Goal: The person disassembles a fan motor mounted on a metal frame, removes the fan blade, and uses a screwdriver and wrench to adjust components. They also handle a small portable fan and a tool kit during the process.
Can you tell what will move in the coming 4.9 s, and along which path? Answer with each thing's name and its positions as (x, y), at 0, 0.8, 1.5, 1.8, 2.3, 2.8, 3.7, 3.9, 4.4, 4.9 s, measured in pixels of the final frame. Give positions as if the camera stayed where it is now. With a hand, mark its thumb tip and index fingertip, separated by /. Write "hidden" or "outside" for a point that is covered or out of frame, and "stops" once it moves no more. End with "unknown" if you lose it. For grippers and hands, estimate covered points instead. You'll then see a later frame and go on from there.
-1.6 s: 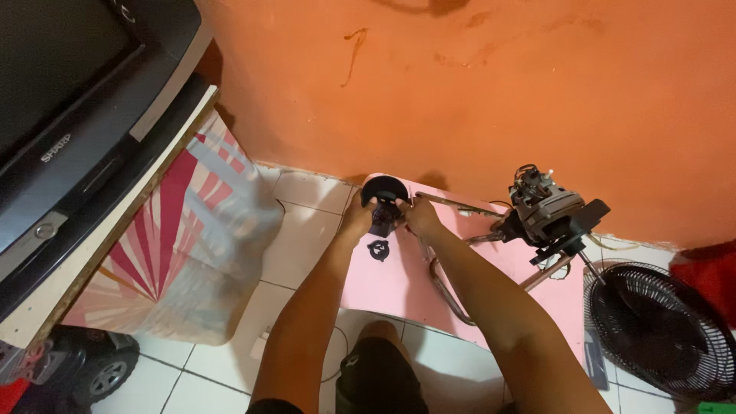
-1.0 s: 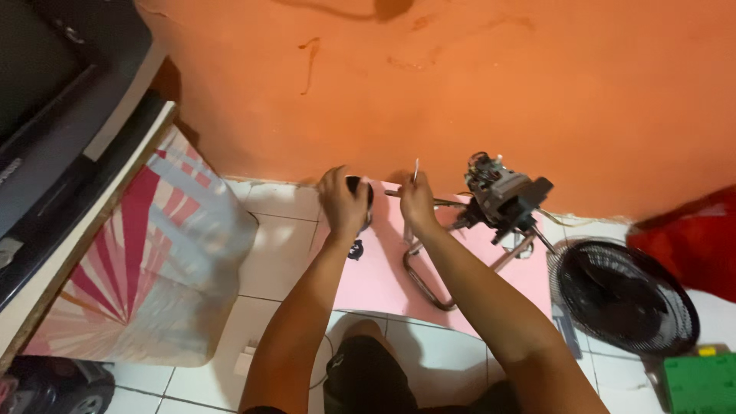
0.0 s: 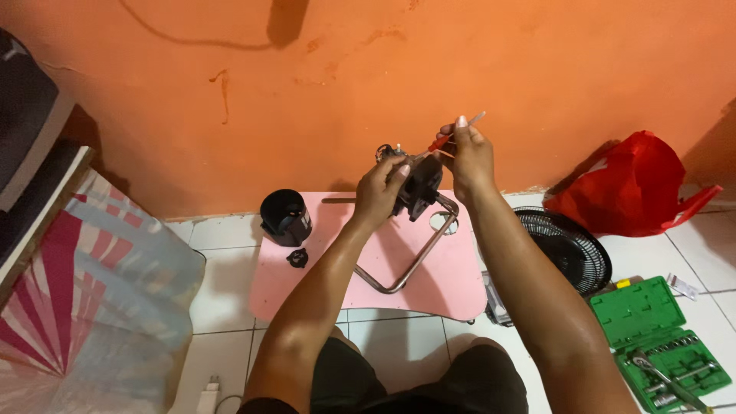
red-handled screwdriver: (449, 137) (414, 158) (412, 160) (412, 160) (409, 154) (463, 167) (467, 200) (455, 201) (448, 226) (438, 236)
fan motor on metal stand: (405, 182) (404, 180) (406, 182) (407, 183) (407, 184) (391, 181) (398, 190) (394, 182) (381, 158) (383, 155)
black vented motor cover plate: (423, 186) (419, 191) (419, 191) (420, 192) (420, 192) (410, 189) (421, 202) (416, 196) (390, 175) (391, 175)
left hand: (407, 167)/(405, 159) (388, 162)/(391, 148) (395, 170)/(400, 153) (398, 170)/(403, 154) (392, 165)/(393, 152) (390, 214)/(378, 201) (436, 263)/(432, 255) (437, 263)/(434, 259) (416, 262)/(424, 254) (416, 265)/(423, 256)
right hand: (462, 118)/(445, 133) (418, 166)/(411, 155) (419, 164)/(420, 156) (416, 163)/(417, 157) (427, 150)/(430, 142) (476, 156)/(463, 162) (458, 198)/(456, 200) (450, 206)/(451, 204) (450, 230)/(450, 226) (444, 253)/(445, 240)

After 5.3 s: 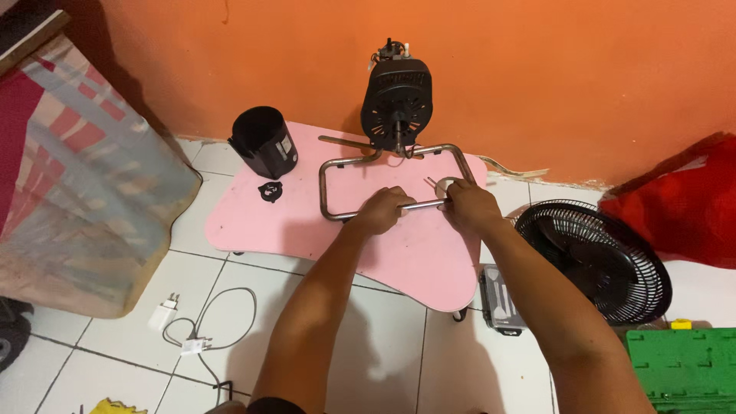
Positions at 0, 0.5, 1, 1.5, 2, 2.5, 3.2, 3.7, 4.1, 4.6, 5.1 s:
red-handled screwdriver: (437, 186) (431, 193) (426, 206) (448, 143) (454, 132) (439, 147) (449, 109) (452, 110) (450, 108) (457, 98) (452, 76)
black vented motor cover plate: (397, 106) (390, 91) (385, 108) (388, 110) (382, 114) (371, 117) (383, 118) (388, 120) stops
left hand: (404, 214)/(415, 206) (399, 212)/(408, 206) (390, 213)/(397, 201) (360, 116)/(356, 102) (353, 123)/(356, 113) (339, 123)/(346, 108) (351, 123)/(355, 109) (354, 125)/(360, 112) (354, 124)/(360, 113) (363, 127)/(365, 109) (369, 126)/(369, 106)
right hand: (443, 209)/(452, 201) (436, 213)/(447, 203) (434, 225)/(440, 214) (430, 145)/(435, 134) (435, 131)/(430, 126) (422, 136)/(416, 140) (431, 107)/(428, 107) (432, 105)/(430, 105) (430, 101)/(430, 100) (431, 93)/(434, 90) (425, 79)/(428, 69)

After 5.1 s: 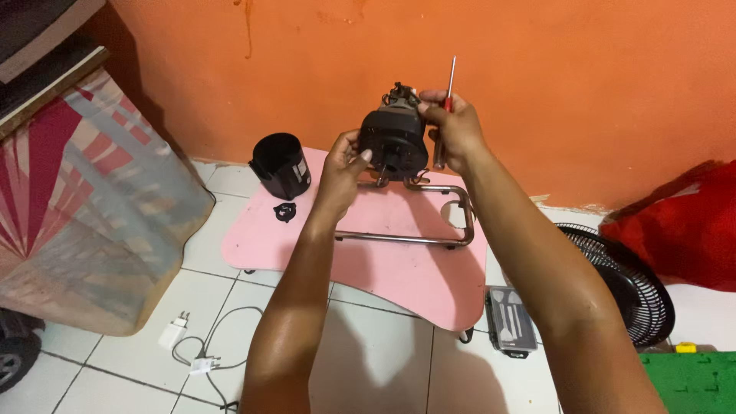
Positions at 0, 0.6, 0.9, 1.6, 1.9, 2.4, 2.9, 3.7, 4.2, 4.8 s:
red-handled screwdriver: (447, 106) (453, 122) (447, 131) (447, 118) (436, 94) (451, 118) (453, 124) (456, 172) (470, 167) (435, 159)
fan motor on metal stand: (399, 108) (403, 109) (402, 107) (399, 113) (402, 114) (404, 115) (402, 124) (396, 120) stops
black vented motor cover plate: (392, 144) (387, 148) (384, 145) (388, 151) (390, 152) (388, 156) (384, 181) (419, 196) (426, 191) (417, 195)
left hand: (371, 151)/(372, 133) (366, 155)/(368, 148) (360, 150)/(365, 143) (371, 161)/(370, 151) (374, 163)/(372, 151) (371, 169)/(372, 153) (376, 196)/(368, 182) (380, 193)/(383, 178) (405, 189)/(404, 179) (388, 174)/(402, 169)
right hand: (423, 109)/(426, 99) (426, 126)/(433, 107) (422, 133)/(429, 126) (422, 116)/(425, 111) (414, 92)/(417, 97) (431, 113)/(434, 118) (433, 118)/(435, 121) (435, 175)/(436, 172) (464, 165)/(468, 156) (437, 168)/(440, 165)

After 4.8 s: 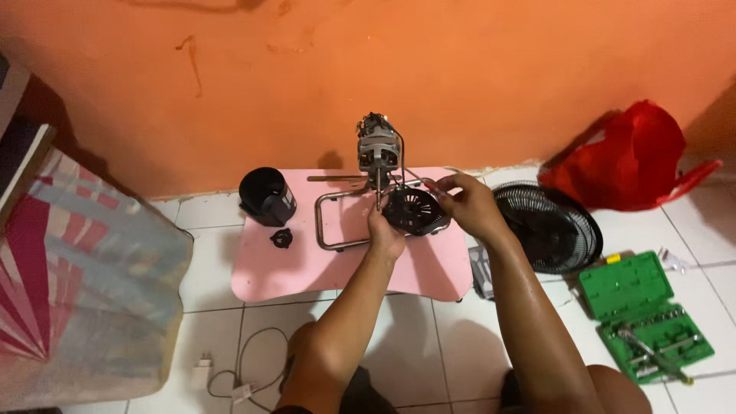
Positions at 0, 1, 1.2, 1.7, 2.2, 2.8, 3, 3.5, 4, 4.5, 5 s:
red-handled screwdriver: (435, 187) (439, 164) (434, 162) (427, 161) (424, 159) (418, 164) (419, 166) (417, 168) (424, 168) (420, 172) (416, 174)
black vented motor cover plate: (415, 210) (433, 207) (440, 207) (439, 212) (437, 211) (437, 212) (438, 213) (438, 214) (437, 217) stops
left hand: (385, 198)/(395, 190) (414, 204)/(405, 183) (418, 198)/(409, 185) (414, 200)/(408, 188) stops
right hand: (439, 196)/(440, 191) (441, 155)/(457, 140) (431, 150)/(445, 134) (425, 146)/(436, 131) (420, 149)/(431, 134) (406, 157)/(429, 149) (408, 151)/(429, 143) (410, 158)/(419, 150) (420, 164)/(435, 156) (418, 168)/(426, 161) (410, 169)/(405, 157)

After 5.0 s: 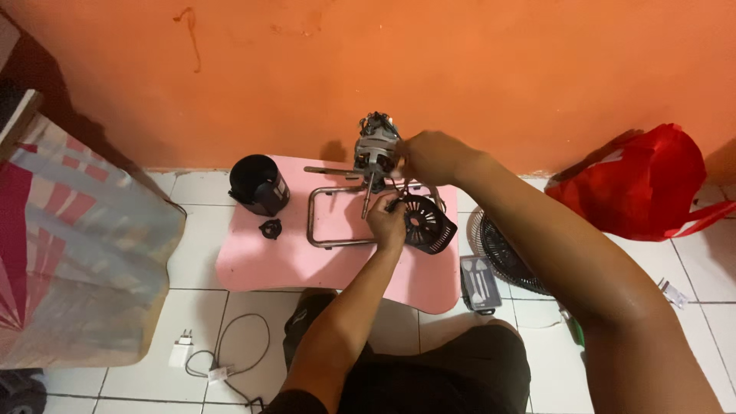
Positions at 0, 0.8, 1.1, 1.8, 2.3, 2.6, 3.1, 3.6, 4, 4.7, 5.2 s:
right hand: (401, 173)/(398, 160) (410, 177)/(408, 170) (401, 169)/(424, 161) (405, 172)/(424, 175) (407, 174)/(418, 152) (409, 183)/(408, 171) (410, 181)/(410, 174) (409, 170)/(413, 174) (408, 175)/(424, 177) (408, 174)/(415, 158) (408, 170)/(420, 165)

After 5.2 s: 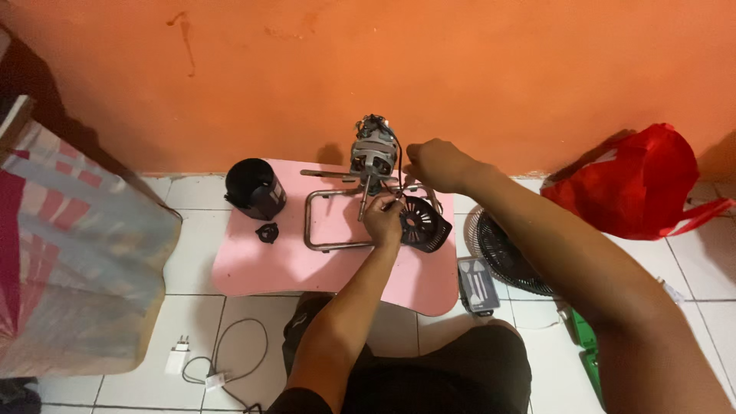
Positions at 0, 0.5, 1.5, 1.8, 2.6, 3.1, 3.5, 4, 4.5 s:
red-handled screwdriver: (409, 181) (413, 181) (414, 180) (414, 180) (418, 185) (418, 196) (415, 207) (454, 236) hidden
right hand: (407, 171)/(419, 167) (413, 176)/(419, 162) (413, 178)/(421, 154) (417, 173)/(421, 153) (415, 196)/(415, 180) (419, 208)/(416, 195) (412, 212)/(409, 204) (408, 195)/(405, 194) (410, 198)/(412, 194)

